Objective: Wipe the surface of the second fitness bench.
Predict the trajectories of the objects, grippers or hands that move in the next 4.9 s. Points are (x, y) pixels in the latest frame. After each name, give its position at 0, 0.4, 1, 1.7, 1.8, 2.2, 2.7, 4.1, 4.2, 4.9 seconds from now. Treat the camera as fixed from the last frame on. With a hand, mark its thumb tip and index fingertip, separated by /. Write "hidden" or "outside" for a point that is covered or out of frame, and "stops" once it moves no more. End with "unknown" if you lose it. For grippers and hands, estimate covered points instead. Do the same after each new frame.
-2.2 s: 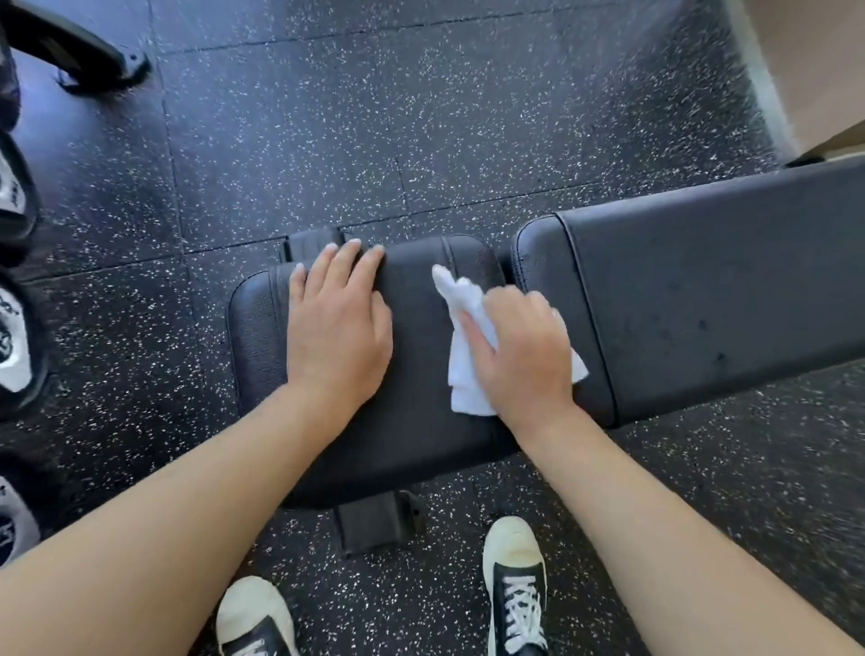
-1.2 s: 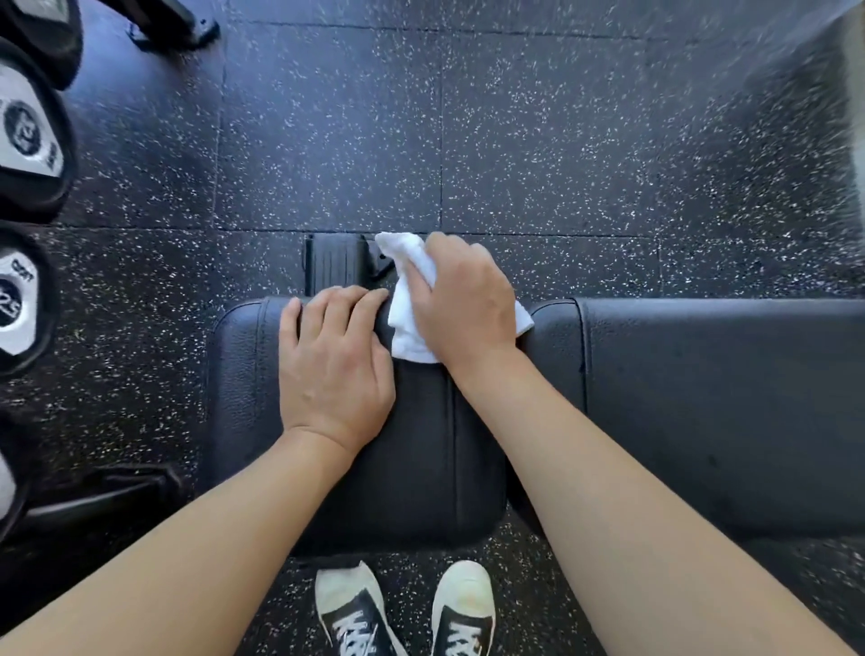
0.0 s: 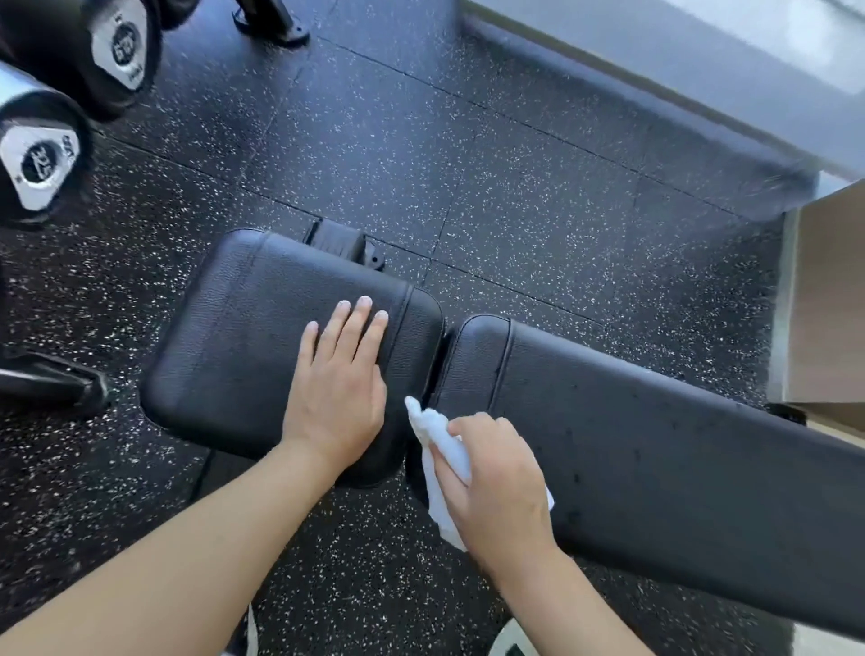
white cleaning cloth: (453, 471) (482, 386) (455, 471) (469, 468) (502, 417) (456, 446) (490, 328) (618, 383) (636, 393) (582, 384)
left hand: (371, 367)/(376, 313) (371, 370)/(371, 314) (369, 372)/(370, 313) (371, 371)/(370, 313) (371, 370)/(371, 313) (371, 370)/(370, 312) (375, 369)/(372, 312) (474, 397)/(474, 346) stops
right hand: (442, 439)/(454, 445) (464, 346)/(491, 366) (457, 450)/(460, 462) (472, 439)/(485, 460) (499, 383)/(514, 402) (460, 407)/(453, 414) (493, 298)/(511, 318) (632, 363)/(640, 376) (650, 372)/(661, 392) (589, 363)/(601, 386)

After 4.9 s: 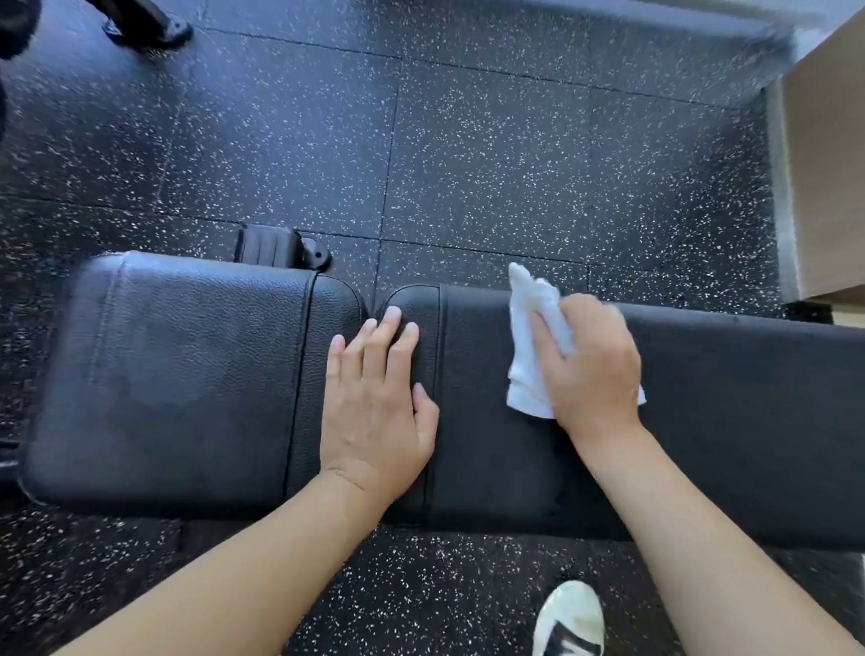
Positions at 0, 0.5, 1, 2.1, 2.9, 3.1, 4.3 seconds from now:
white cleaning cloth: (541, 341) (254, 281) (295, 278) (200, 267) (122, 266) (66, 326) (325, 282)
left hand: (416, 388)/(404, 332) (145, 371)/(145, 318) (147, 334)/(131, 280) (165, 352)/(139, 298) (172, 435)/(171, 368) (180, 488)/(176, 414) (193, 374)/(227, 330)
right hand: (543, 314)/(562, 339) (244, 258)/(257, 269) (290, 252)/(311, 270) (186, 264)/(163, 247) (94, 242)/(126, 250) (27, 311)/(52, 302) (321, 253)/(342, 268)

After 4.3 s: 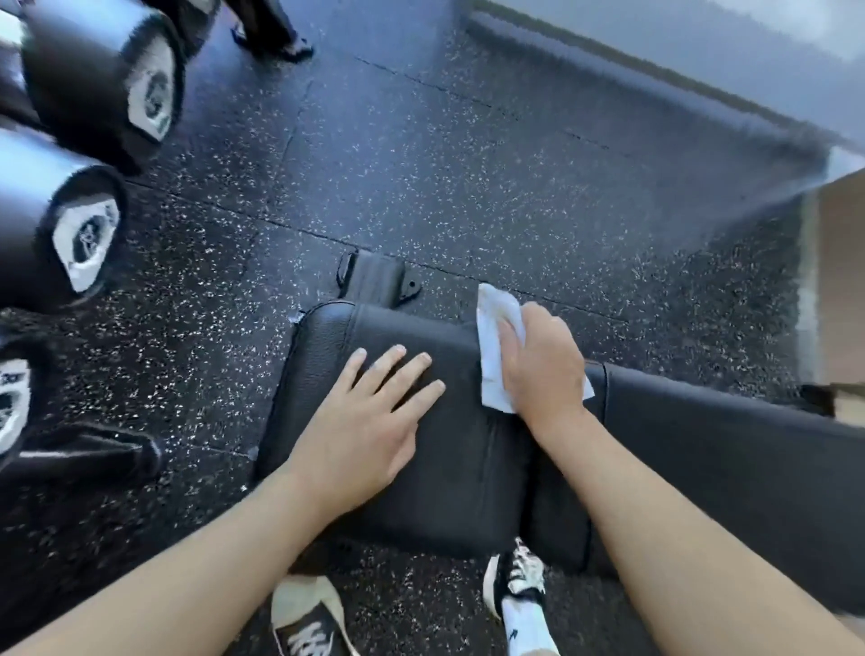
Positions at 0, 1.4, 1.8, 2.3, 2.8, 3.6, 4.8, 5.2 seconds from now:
white cleaning cloth: (506, 346) (438, 553) (467, 552) (461, 553) (418, 548) (456, 507) (686, 498) (645, 515)
left hand: (404, 420)/(427, 381) (426, 416)/(458, 373) (427, 416)/(458, 371) (425, 418)/(457, 372) (424, 413)/(453, 368) (428, 415)/(453, 367) (571, 460)/(577, 410) (568, 464)/(574, 409)
right hand: (507, 321)/(522, 336) (463, 558)/(461, 565) (492, 574)/(476, 573) (485, 562)/(467, 568) (441, 536)/(440, 539) (467, 477)/(481, 498) (689, 470)/(704, 482) (657, 481)/(660, 487)

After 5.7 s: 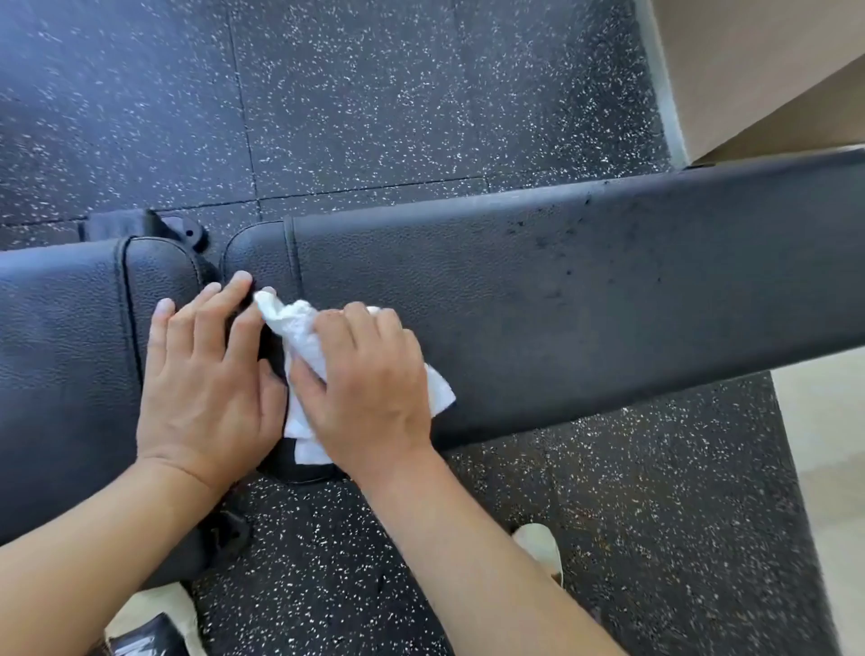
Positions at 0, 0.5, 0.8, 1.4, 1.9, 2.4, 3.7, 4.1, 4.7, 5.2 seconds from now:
white cleaning cloth: (322, 376) (484, 305) (283, 327) (437, 256) (511, 235) (519, 407) (545, 208) (598, 320) (589, 308) (574, 340)
left hand: (261, 359)/(254, 294) (264, 363)/(257, 291) (267, 359)/(245, 309) (267, 366)/(257, 294) (290, 342)/(279, 301) (440, 275)/(435, 226) (455, 285)/(434, 228) stops
right hand: (308, 340)/(332, 335) (485, 273)/(505, 282) (271, 291)/(290, 292) (432, 217)/(455, 233) (504, 199)/(523, 205) (508, 398)/(516, 388) (523, 179)/(548, 197) (566, 278)/(600, 305) (573, 276)/(584, 282) (568, 306)/(576, 319)

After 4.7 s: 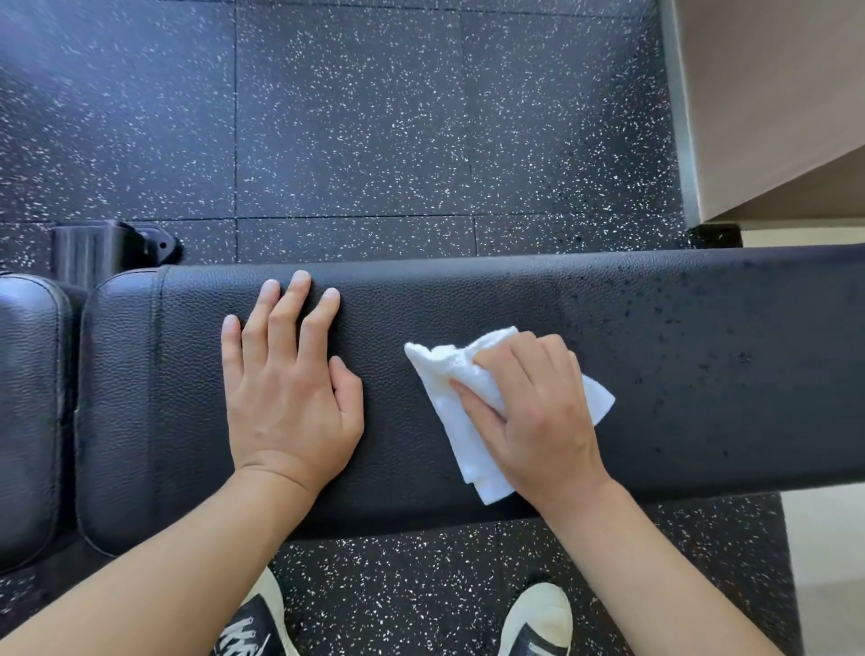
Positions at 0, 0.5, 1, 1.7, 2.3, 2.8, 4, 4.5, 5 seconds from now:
white cleaning cloth: (480, 406) (461, 438) (432, 305) (389, 352) (379, 285) (558, 263) (635, 424) (478, 461) (585, 455)
left hand: (334, 358)/(321, 294) (333, 360)/(321, 295) (333, 359)/(322, 293) (332, 363)/(319, 297) (332, 360)/(319, 297) (334, 359)/(319, 293) (341, 365)/(332, 297) (409, 400)/(418, 337) (555, 346)/(557, 285)
right hand: (464, 367)/(484, 372) (461, 398)/(470, 412) (422, 267)/(449, 271) (388, 320)/(402, 318) (371, 245)/(385, 242) (561, 216)/(572, 235) (656, 406)/(665, 409) (491, 418)/(494, 424) (599, 424)/(608, 429)

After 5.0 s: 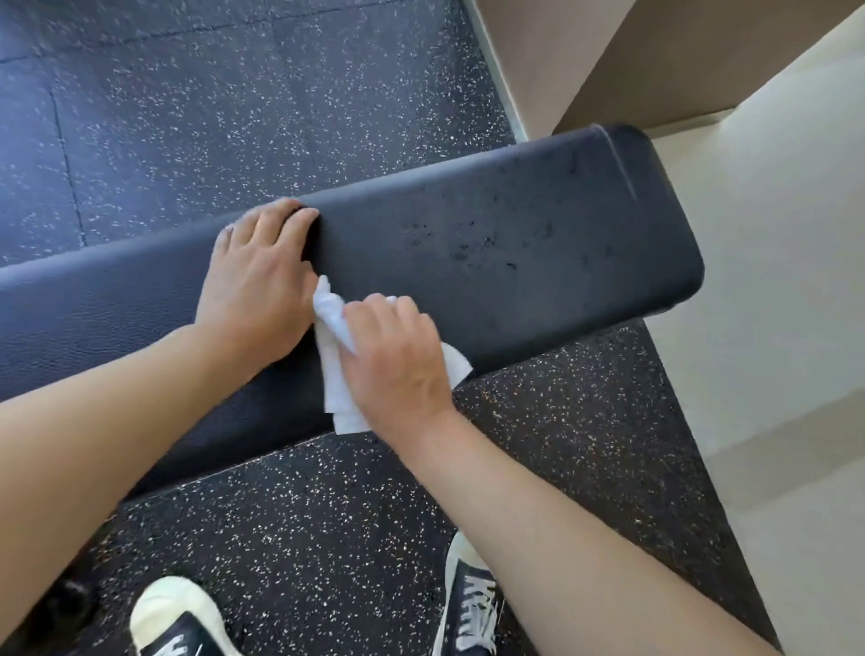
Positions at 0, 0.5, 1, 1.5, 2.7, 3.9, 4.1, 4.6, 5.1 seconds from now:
white cleaning cloth: (354, 357) (538, 298) (444, 345) (384, 170) (428, 348) (443, 305) (574, 298) (498, 312) (476, 265)
left hand: (302, 269)/(301, 219) (308, 255)/(301, 214) (310, 256)/(299, 214) (308, 260)/(298, 214) (303, 256)/(300, 219) (349, 274)/(367, 256) (395, 246)/(399, 218) (435, 240)/(435, 205) (430, 239)/(427, 203)
right hand: (363, 328)/(366, 328) (545, 270)/(557, 281) (447, 327)/(452, 320) (361, 120)/(383, 135) (420, 307)/(441, 322) (433, 264)/(456, 281) (578, 267)/(590, 271) (494, 277)/(514, 292) (468, 232)/(486, 240)

